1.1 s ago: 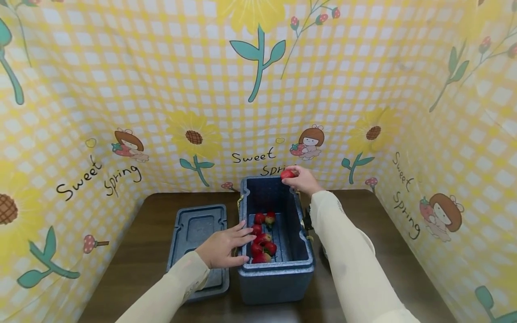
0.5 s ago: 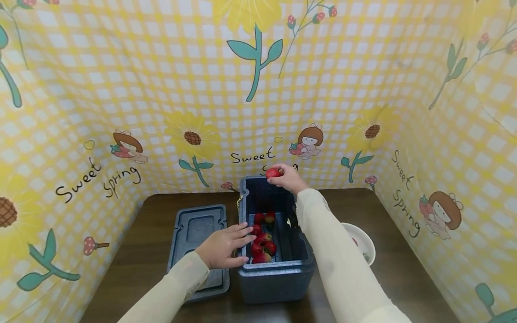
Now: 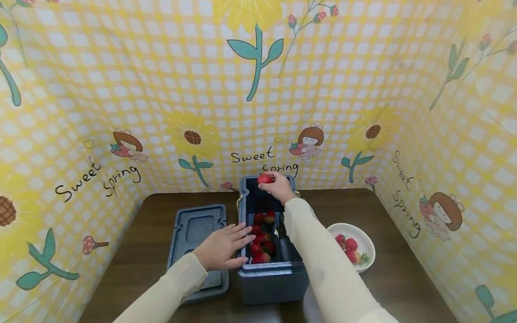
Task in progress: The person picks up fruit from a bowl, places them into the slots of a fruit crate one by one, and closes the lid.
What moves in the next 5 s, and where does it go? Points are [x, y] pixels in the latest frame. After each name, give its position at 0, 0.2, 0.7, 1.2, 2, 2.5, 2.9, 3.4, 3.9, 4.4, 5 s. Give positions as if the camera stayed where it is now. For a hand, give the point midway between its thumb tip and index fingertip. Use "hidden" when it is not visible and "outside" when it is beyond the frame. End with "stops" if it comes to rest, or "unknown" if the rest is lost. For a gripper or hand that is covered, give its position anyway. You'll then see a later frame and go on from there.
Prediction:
red strawberry: [266, 179] [265, 183] [261, 191] [260, 199] [264, 217] [267, 229] stops
large leafy strawberry: [354, 257] [354, 257] [354, 257] [354, 257] [354, 257] [354, 257] [354, 257] [354, 257] [345, 258] [341, 256] [341, 250]
right hand: [253, 179] [253, 182] [251, 191] [250, 201] [258, 187] [302, 194] [331, 220] [336, 245] [339, 257] [330, 258] [331, 255]

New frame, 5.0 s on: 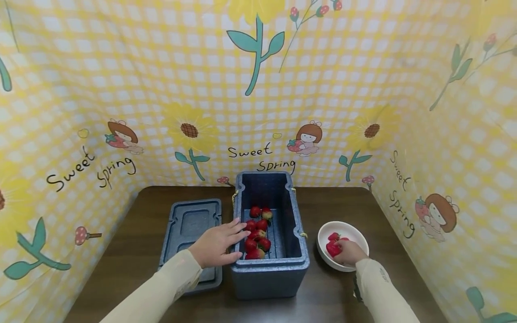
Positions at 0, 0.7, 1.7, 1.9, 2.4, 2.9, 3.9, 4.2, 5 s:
large leafy strawberry: [334, 249] [329, 229] [310, 193] [306, 185] [287, 175] [268, 170] [256, 184] [258, 188] [254, 203]
right hand: [325, 253] [320, 232] [299, 196] [295, 188] [278, 177] [259, 173] [248, 187] stops

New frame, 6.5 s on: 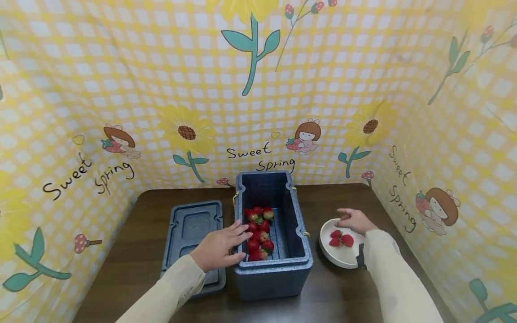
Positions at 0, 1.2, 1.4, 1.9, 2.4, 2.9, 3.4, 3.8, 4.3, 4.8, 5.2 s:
small red strawberry: [334, 242] [329, 243] [328, 243] [328, 244] [329, 236] [329, 225] [319, 217] [308, 208] [301, 196] [294, 194] [286, 187]
right hand: [327, 217] [318, 243] [316, 242] [316, 245] [316, 239] [317, 226] [307, 218] [296, 209] [289, 198] [283, 195] [275, 186]

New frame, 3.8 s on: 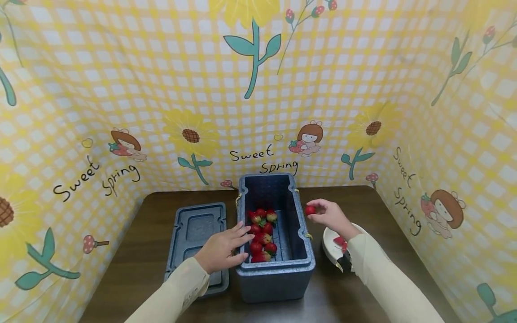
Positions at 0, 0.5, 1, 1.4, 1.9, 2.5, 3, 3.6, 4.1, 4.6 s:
small red strawberry: [310, 210] [303, 198] [296, 196] [288, 188] [277, 179] [278, 170] [266, 178] [259, 192] [258, 196] [272, 231]
right hand: [299, 211] [291, 200] [285, 197] [277, 188] [265, 179] [265, 171] [253, 179] [250, 192] [250, 197] [254, 183]

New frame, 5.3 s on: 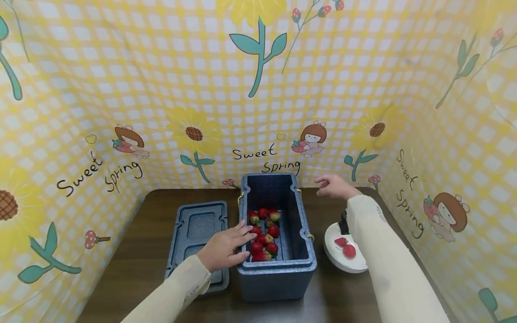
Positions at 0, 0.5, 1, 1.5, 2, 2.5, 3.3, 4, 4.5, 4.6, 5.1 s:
round stemmed strawberry: [349, 251] [349, 251] [349, 251] [349, 251] [350, 250] [345, 251] [339, 253] [331, 225] [323, 200] [320, 196] [305, 185]
right hand: [304, 189] [326, 210] [331, 229] [333, 240] [340, 243] [332, 249] [323, 252] [319, 222] [313, 199] [311, 196] [295, 184]

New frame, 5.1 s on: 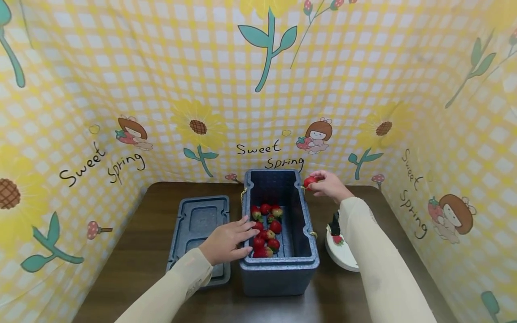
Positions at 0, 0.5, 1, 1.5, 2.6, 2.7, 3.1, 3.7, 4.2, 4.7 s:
round stemmed strawberry: [311, 183] [288, 172] [269, 171] [268, 181] [264, 195] [263, 195] [262, 196] hidden hidden hidden
right hand: [299, 181] [277, 170] [259, 170] [258, 180] [253, 193] [253, 193] [253, 194] [255, 180] [294, 177] [327, 192]

